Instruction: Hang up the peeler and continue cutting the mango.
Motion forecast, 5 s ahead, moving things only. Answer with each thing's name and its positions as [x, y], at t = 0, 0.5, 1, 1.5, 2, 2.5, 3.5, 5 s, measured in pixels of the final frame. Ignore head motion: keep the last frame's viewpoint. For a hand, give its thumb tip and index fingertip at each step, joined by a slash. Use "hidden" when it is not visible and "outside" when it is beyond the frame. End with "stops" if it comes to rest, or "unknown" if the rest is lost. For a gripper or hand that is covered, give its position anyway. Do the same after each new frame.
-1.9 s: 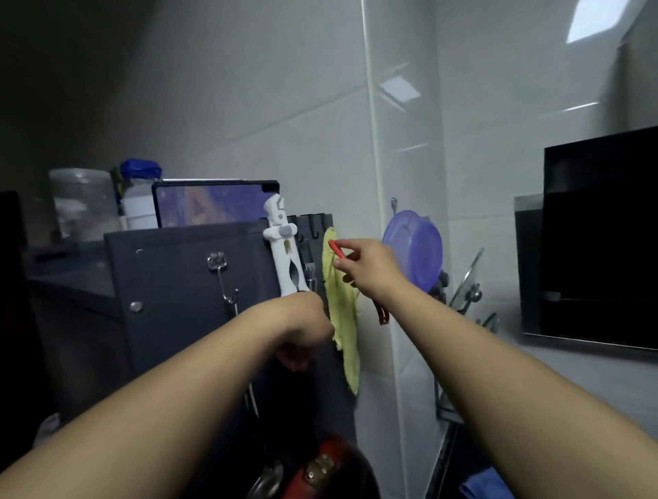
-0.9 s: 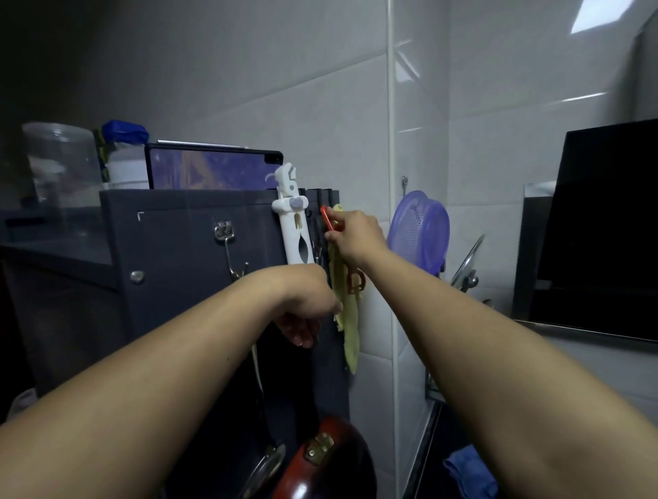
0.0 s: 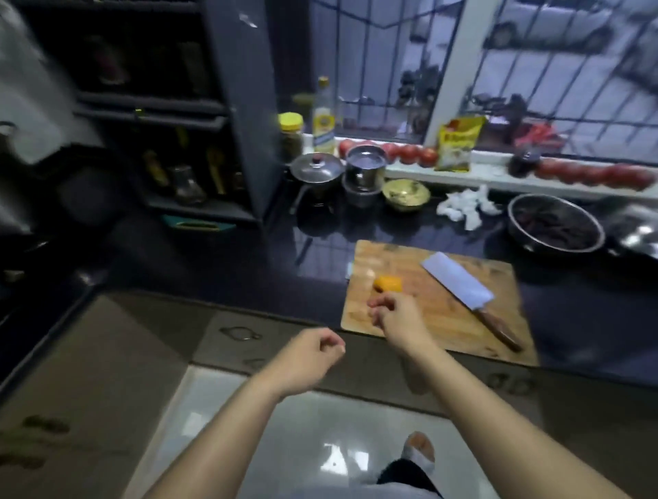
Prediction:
steel cleaver with wooden handle: [469, 290] [483, 281] [476, 258] [453, 245] [435, 244] [420, 233] [409, 245] [427, 253]
peeled mango piece: [388, 283] [388, 283] [398, 291] [401, 281] [391, 277] [392, 285] [394, 277] [394, 275]
left hand: [335, 350]/[339, 354] [380, 317]/[381, 314] [395, 295]/[407, 276] [413, 277]/[402, 283] [400, 271]/[390, 276] [392, 278]/[387, 283] [393, 275]/[390, 276] [403, 274]/[391, 265]
right hand: [377, 318]/[362, 315] [486, 317]/[490, 302] [486, 295]/[488, 295] [459, 288]/[455, 300] [439, 287]/[439, 299] [429, 279]/[429, 287] [425, 300]/[424, 296] [432, 290]/[428, 293]

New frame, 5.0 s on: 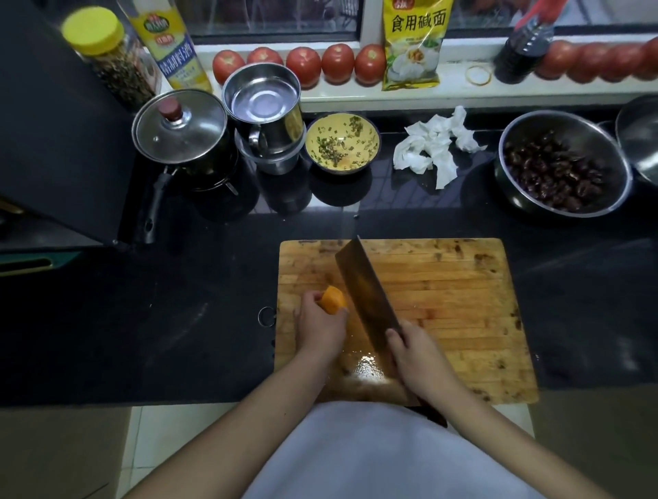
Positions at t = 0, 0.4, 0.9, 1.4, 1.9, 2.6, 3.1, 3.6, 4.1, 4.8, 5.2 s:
steel cleaver with wooden handle: [372, 300] [376, 311] [385, 307] [380, 308] [375, 312] [380, 314] [374, 310] [374, 312] [370, 312] [405, 309] [394, 315]
peeled mango piece: [332, 301] [342, 301] [351, 305] [355, 313] [361, 313] [363, 314] [356, 310] [360, 314] [363, 313] [368, 317] [371, 319]
left hand: [344, 302]/[325, 290] [350, 302]/[335, 291] [335, 294]/[338, 288] [352, 304]/[344, 295] [361, 301]/[353, 295] [363, 302]/[355, 291] [351, 299]/[347, 290] [355, 310]/[355, 297] [347, 307]/[348, 294] [364, 309]/[358, 298] [363, 304]/[361, 299]
right hand: [388, 330]/[382, 335] [392, 346]/[384, 357] [401, 347]/[397, 354] [399, 350]/[399, 352] [397, 360]/[402, 366] [404, 367]/[409, 368] [407, 357]/[404, 358] [409, 359]/[405, 358] [411, 363]/[403, 362] [423, 343]/[425, 355] [416, 355]/[418, 366]

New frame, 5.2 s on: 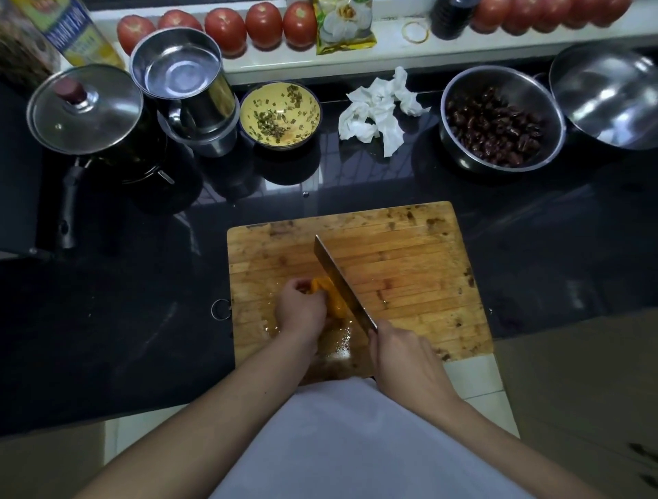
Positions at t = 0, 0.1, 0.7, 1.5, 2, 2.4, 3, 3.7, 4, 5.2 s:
steel cleaver with wooden handle: [349, 291] [348, 293] [350, 296] [366, 281] [347, 302] [345, 299] [352, 282] [361, 284] [369, 282] [361, 298]
peeled mango piece: [329, 297] [330, 297] [335, 298] [337, 302] [337, 301] [334, 298] [338, 295] [342, 297] [345, 300] [331, 306]
left hand: [320, 283]/[317, 279] [324, 286]/[320, 280] [332, 288]/[325, 285] [333, 292]/[328, 286] [335, 292]/[328, 284] [336, 288]/[334, 283] [339, 282]/[332, 279] [338, 289]/[328, 287] [335, 295]/[330, 292] [328, 299]/[335, 319]
right hand: [372, 328]/[376, 338] [370, 327]/[374, 335] [378, 336]/[379, 338] [386, 318]/[390, 326] [393, 350]/[384, 346] [395, 343]/[382, 343] [375, 316]/[373, 326] [377, 323]/[376, 338] [383, 323]/[383, 339] [381, 337]/[380, 347]

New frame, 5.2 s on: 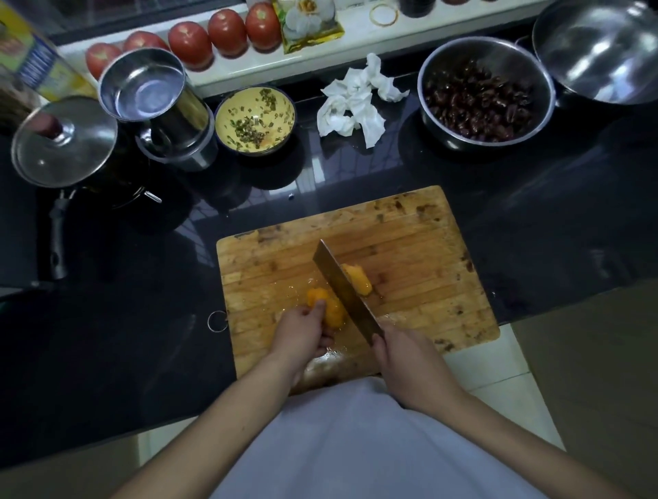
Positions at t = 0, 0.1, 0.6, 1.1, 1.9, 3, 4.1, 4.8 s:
steel cleaver with wooden handle: [351, 296] [352, 293] [349, 302] [367, 296] [348, 295] [348, 296] [359, 271] [359, 279]
peeled mango piece: [325, 307] [327, 308] [327, 308] [339, 298] [334, 292] [333, 289] [330, 282] [324, 286]
left hand: [321, 299]/[331, 319] [320, 303]/[331, 322] [325, 303]/[331, 319] [335, 301]/[340, 319] [339, 290]/[335, 297] [337, 280]/[339, 298] [329, 282]/[319, 277] [317, 287]/[317, 280]
right hand: [374, 334]/[375, 344] [378, 336]/[378, 344] [376, 338]/[375, 340] [394, 337]/[400, 347] [386, 336]/[385, 336] [391, 341]/[387, 336] [375, 299]/[378, 317] [372, 301]/[372, 318]

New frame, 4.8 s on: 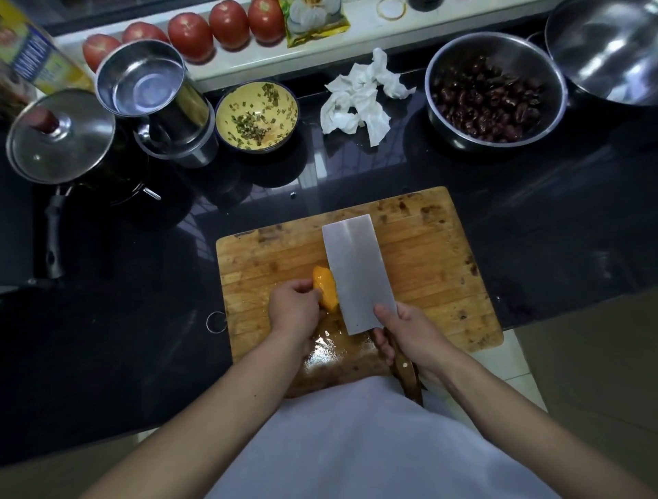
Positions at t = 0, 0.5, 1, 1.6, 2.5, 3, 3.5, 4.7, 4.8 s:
steel cleaver with wooden handle: [361, 282] [342, 282] [340, 287] [321, 282] [381, 268] [342, 288] [332, 293] [327, 282] [344, 274]
left hand: [318, 288]/[318, 281] [315, 288]/[311, 284] [312, 289]/[310, 286] [312, 297]/[312, 291] [314, 293]/[318, 282] [308, 293]/[318, 317] [317, 291]/[331, 307] [314, 287]/[323, 314] [315, 293]/[323, 321]
right hand: [374, 305]/[373, 322] [360, 308]/[360, 322] [357, 310]/[364, 325] [341, 308]/[351, 323] [397, 297]/[403, 319] [364, 323]/[370, 336] [369, 340]/[364, 341] [350, 316]/[358, 324] [364, 311]/[372, 321]

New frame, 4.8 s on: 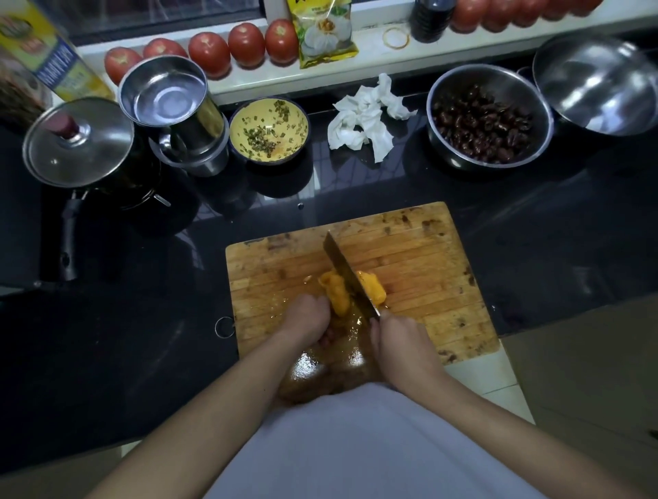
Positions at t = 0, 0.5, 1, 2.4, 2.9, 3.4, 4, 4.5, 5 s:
steel cleaver with wooden handle: [353, 282] [354, 283] [371, 283] [336, 294] [361, 308] [347, 285] [325, 287] [340, 292] [318, 314]
peeled mango piece: [334, 292] [334, 288] [330, 285] [330, 314] [340, 314] [335, 316] [325, 320] [326, 316] [331, 317]
left hand: [323, 300]/[330, 327] [349, 296]/[326, 287] [327, 300]/[321, 280] [304, 331]/[317, 314] [317, 325]/[325, 314] [311, 327]/[319, 317] [300, 334]/[312, 319] [289, 316]/[291, 316] [311, 326]/[327, 340]
right hand: [372, 317]/[379, 327] [376, 321]/[379, 331] [391, 317]/[396, 333] [372, 329]/[370, 335] [396, 341]/[401, 349] [372, 313]/[382, 323] [359, 322]/[360, 327] [370, 324]/[380, 331] [376, 344]/[364, 336]

